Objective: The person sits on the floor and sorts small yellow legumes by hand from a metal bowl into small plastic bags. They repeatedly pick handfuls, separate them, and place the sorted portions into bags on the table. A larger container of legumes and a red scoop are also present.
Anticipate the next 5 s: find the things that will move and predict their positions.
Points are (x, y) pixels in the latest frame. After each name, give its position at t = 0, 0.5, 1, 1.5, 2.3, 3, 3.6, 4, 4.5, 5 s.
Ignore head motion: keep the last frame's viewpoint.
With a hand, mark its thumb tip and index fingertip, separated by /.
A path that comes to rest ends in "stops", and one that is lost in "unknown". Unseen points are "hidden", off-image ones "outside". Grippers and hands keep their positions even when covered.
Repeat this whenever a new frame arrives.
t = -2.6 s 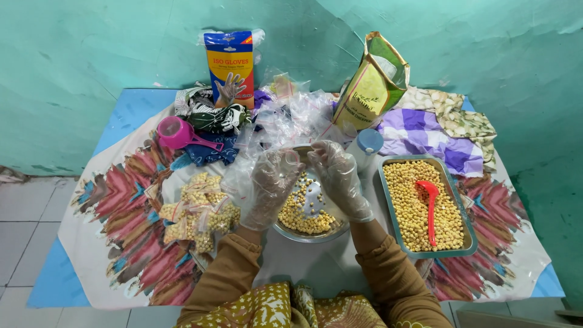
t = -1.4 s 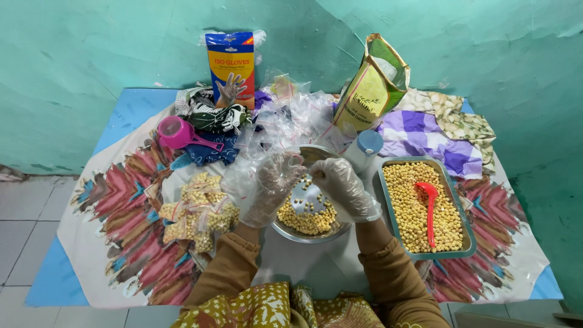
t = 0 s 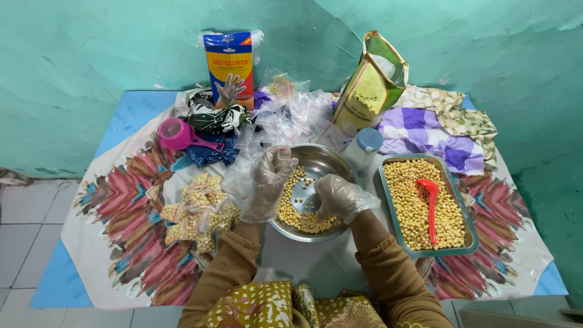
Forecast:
small clear zip bag: (283, 157) (285, 159) (300, 171) (297, 173) (285, 159) (290, 166) (297, 173) (294, 166) (280, 155) (283, 158)
left hand: (298, 160)/(288, 151) (301, 164)/(289, 152) (318, 178)/(313, 165) (314, 170)/(308, 162) (300, 161)/(292, 153) (304, 168)/(294, 155) (315, 183)/(309, 166) (304, 170)/(298, 161) (289, 157)/(277, 146) (299, 162)/(288, 149)
right hand: (319, 224)/(320, 202) (294, 218)/(290, 216) (307, 176)/(306, 165) (300, 169)/(299, 161) (289, 222)/(290, 207) (307, 183)/(302, 178) (300, 171)/(300, 161) (308, 168)/(307, 160) (285, 218)/(290, 200) (289, 209)/(290, 211)

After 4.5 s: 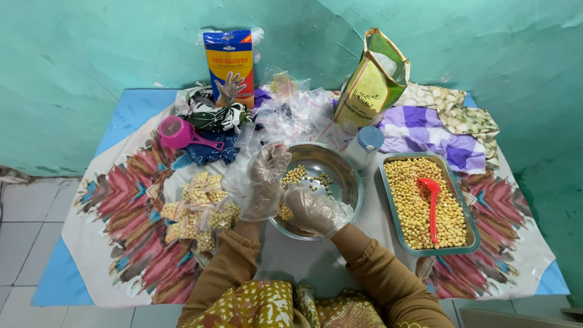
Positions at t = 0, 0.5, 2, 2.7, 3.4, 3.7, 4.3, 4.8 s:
small clear zip bag: (280, 152) (282, 156) (294, 168) (280, 154) (299, 171) (300, 171) (282, 155) (284, 158)
left hand: (288, 155)/(277, 144) (299, 159)/(288, 147) (312, 167)/(307, 164) (294, 155)/(287, 147) (322, 178)/(315, 165) (321, 181)/(316, 165) (294, 156)/(289, 150) (299, 160)/(289, 151)
right hand: (285, 216)/(290, 198) (289, 207)/(290, 209) (305, 160)/(302, 157) (285, 214)/(293, 210) (310, 169)/(306, 162) (307, 171)/(299, 161) (307, 225)/(301, 208) (302, 214)/(302, 216)

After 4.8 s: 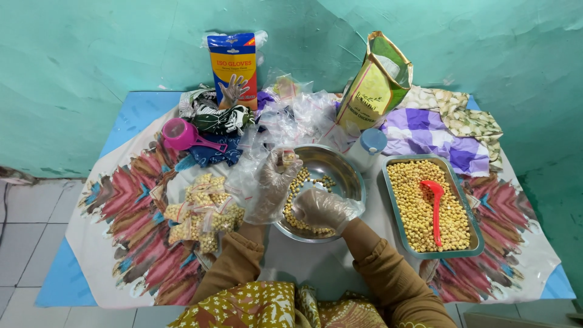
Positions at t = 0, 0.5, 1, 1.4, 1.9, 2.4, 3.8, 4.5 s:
small clear zip bag: (287, 159) (298, 166) (300, 172) (301, 172) (300, 167) (303, 167) (306, 171) (304, 176)
left hand: (302, 161)/(291, 153) (311, 171)/(303, 160) (329, 177)/(320, 164) (317, 179)/(311, 163) (313, 173)/(303, 170) (307, 165)/(307, 160) (309, 166)/(308, 162) (306, 170)/(308, 167)
right hand: (304, 216)/(304, 218) (310, 167)/(310, 167) (307, 164)/(304, 163) (313, 163)/(303, 157) (306, 166)/(306, 158) (306, 162)/(307, 154) (306, 167)/(307, 164) (305, 167)/(308, 167)

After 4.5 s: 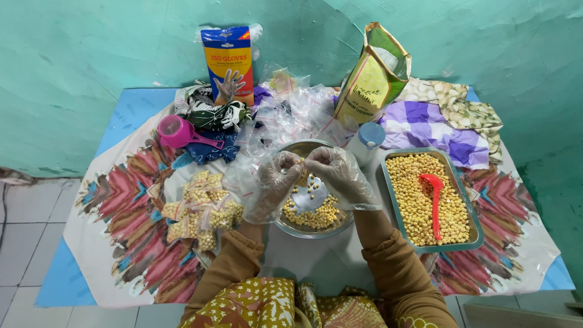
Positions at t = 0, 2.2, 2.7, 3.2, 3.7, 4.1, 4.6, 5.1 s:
small clear zip bag: (302, 171) (227, 199) (175, 213) (189, 197) (196, 174) stops
small clear zip bag: hidden hidden hidden hidden hidden (290, 122) (297, 150) (299, 157)
left hand: (304, 166)/(305, 162) (234, 187)/(232, 185) (167, 202)/(166, 197) (185, 185)/(183, 181) (278, 131)/(278, 116) (285, 135)/(285, 117) (301, 160)/(291, 146) (288, 159)/(291, 153)
right hand: (303, 163)/(306, 163) (234, 190)/(238, 186) (178, 190)/(185, 190) (195, 183)/(196, 177) (281, 127)/(283, 117) (296, 125)/(294, 117) (298, 156)/(290, 143) (305, 163)/(307, 146)

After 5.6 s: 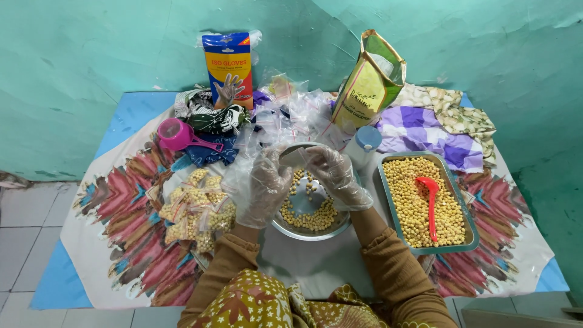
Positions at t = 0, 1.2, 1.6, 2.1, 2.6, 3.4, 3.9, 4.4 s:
small clear zip bag: (293, 159) (295, 171) (297, 171) (285, 155) (287, 158) (299, 171) stops
left hand: (290, 166)/(286, 150) (299, 180)/(292, 164) (301, 176)/(294, 164) (301, 164)/(294, 151) (303, 165)/(296, 154) (311, 179)/(305, 163) (283, 184)/(280, 173) (314, 166)/(309, 157)
right hand: (306, 166)/(306, 150) (301, 173)/(298, 165) (300, 174)/(299, 164) (318, 214)/(327, 197) (305, 215)/(304, 212) (304, 173)/(300, 167) (298, 169)/(299, 162) (308, 166)/(305, 157)

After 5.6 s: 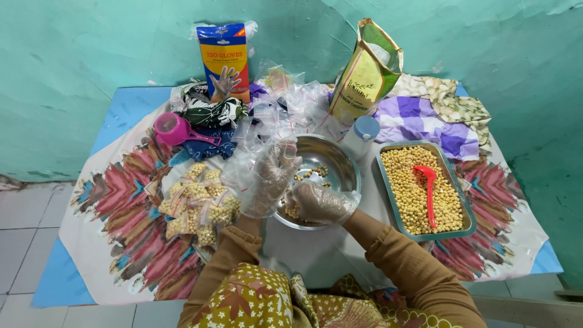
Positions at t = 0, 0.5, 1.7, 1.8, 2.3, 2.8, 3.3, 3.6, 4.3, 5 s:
small clear zip bag: (287, 151) (295, 157) (297, 160) (295, 160) (290, 154) (295, 155) (298, 161) (297, 163) (297, 161) (290, 154)
left hand: (302, 158)/(294, 142) (309, 166)/(304, 151) (312, 165)/(305, 155) (312, 162)/(303, 149) (306, 159)/(296, 147) (309, 163)/(301, 152) (310, 167)/(300, 158) (311, 166)/(301, 159) (319, 161)/(307, 159) (304, 157)/(296, 152)
right hand: (297, 212)/(296, 207) (315, 173)/(309, 170) (310, 149)/(299, 144) (312, 152)/(305, 146) (303, 218)/(305, 200) (310, 193)/(306, 191) (300, 157)/(296, 153) (299, 158)/(293, 152) (308, 151)/(298, 145) (292, 212)/(297, 201)

